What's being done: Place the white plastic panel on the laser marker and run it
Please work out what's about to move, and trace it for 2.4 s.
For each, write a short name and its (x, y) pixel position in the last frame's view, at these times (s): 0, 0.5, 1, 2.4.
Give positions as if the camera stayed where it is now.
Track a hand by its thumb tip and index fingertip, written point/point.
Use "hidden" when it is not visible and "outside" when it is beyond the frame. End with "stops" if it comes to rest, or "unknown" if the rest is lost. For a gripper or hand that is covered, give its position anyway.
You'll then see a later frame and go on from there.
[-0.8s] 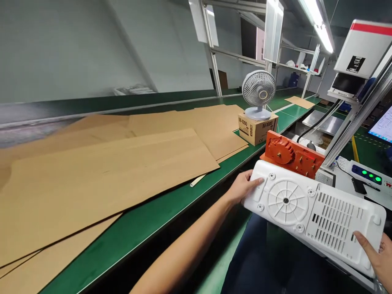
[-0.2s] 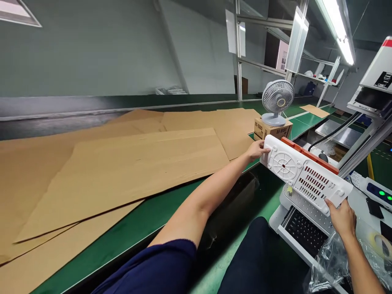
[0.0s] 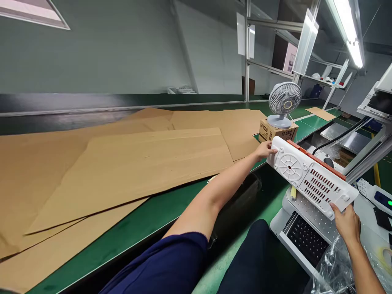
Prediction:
white vented plastic panel: (309, 175) (310, 174) (311, 173) (297, 168)
left hand: (280, 152)/(276, 145) (283, 151)/(279, 146) (280, 152)/(277, 146) (269, 247)/(269, 241)
right hand: (333, 202)/(340, 207) (334, 198)/(340, 203) (334, 196)/(342, 201) outside

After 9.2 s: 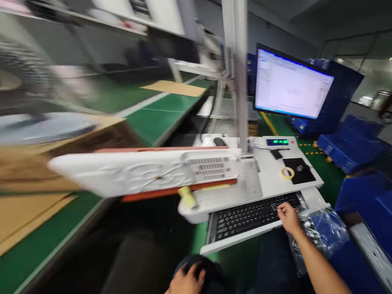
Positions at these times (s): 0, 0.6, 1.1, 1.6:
white vented plastic panel: (165, 171) (165, 171) (164, 166) (171, 160)
left hand: (196, 270)/(200, 265) (167, 263)/(172, 256) (84, 172)/(36, 170) (110, 167)/(77, 166)
right hand: (279, 209)/(277, 209) (271, 180)/(276, 174) (230, 165)/(243, 157) (225, 162)/(236, 158)

